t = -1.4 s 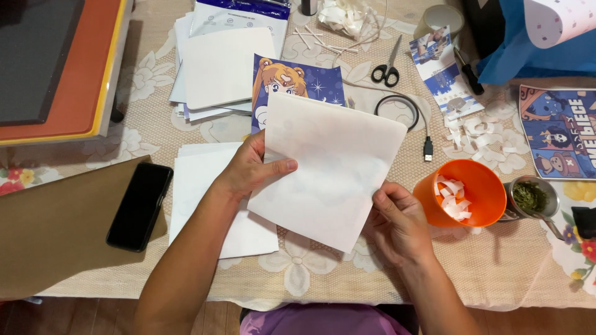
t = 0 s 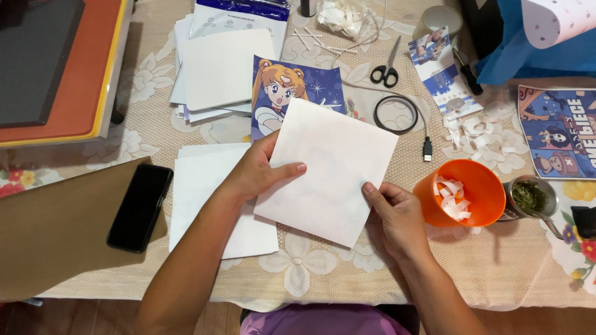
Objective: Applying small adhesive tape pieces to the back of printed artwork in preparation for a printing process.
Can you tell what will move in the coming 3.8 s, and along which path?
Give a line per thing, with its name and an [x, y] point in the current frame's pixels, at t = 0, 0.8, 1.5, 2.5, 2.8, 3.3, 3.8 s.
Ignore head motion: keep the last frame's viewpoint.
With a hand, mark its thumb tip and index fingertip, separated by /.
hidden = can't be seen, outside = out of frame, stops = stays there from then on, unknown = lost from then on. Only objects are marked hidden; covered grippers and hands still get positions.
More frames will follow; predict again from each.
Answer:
white paper sheet with pad: [326, 172] [336, 194] stops
metal mate cup with straw: [528, 198] [528, 198] [528, 198] [528, 198] [536, 201] outside [438, 328]
left hand: [306, 166]/[305, 146] [301, 163]/[296, 139] [300, 153]/[297, 141] [525, 241]/[541, 182] [516, 221]/[525, 193] [577, 296]/outside [444, 269]/[427, 240]
right hand: [357, 183]/[354, 189] [453, 192]/[447, 197] [456, 184]/[459, 183] [418, 262]/[420, 254] [412, 257]/[413, 250] [413, 255]/[407, 242] [407, 255]/[408, 245]

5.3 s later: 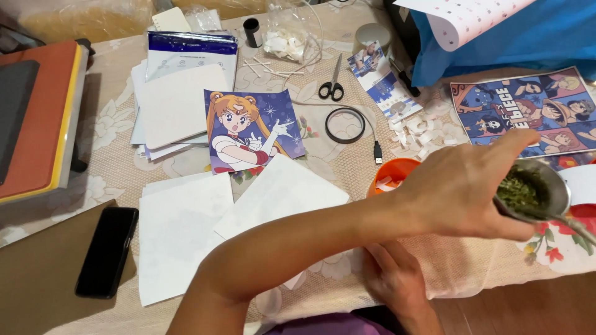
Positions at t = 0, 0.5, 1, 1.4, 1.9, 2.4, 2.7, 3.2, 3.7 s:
metal mate cup with straw: [529, 192] [525, 225] [498, 225] stops
small white tape piece: hidden hidden [357, 249] [327, 238] [311, 250] [304, 258] [309, 261] [335, 242] hidden
left hand: [534, 238]/[528, 158] [509, 253]/[519, 213] [362, 195]/[353, 161] [306, 244]/[306, 244] [303, 255]/[306, 259] [300, 266]/[300, 266] [305, 260]/[304, 263] [349, 167]/[350, 172] [351, 135]/[327, 146]
right hand: [369, 255]/[365, 240] [362, 266]/[371, 257] [357, 255]/[363, 243] [334, 241]/[334, 241] [322, 257]/[314, 257] [312, 264]/[308, 258] [315, 264]/[312, 259] [341, 238]/[342, 230] [330, 243]/[330, 236]

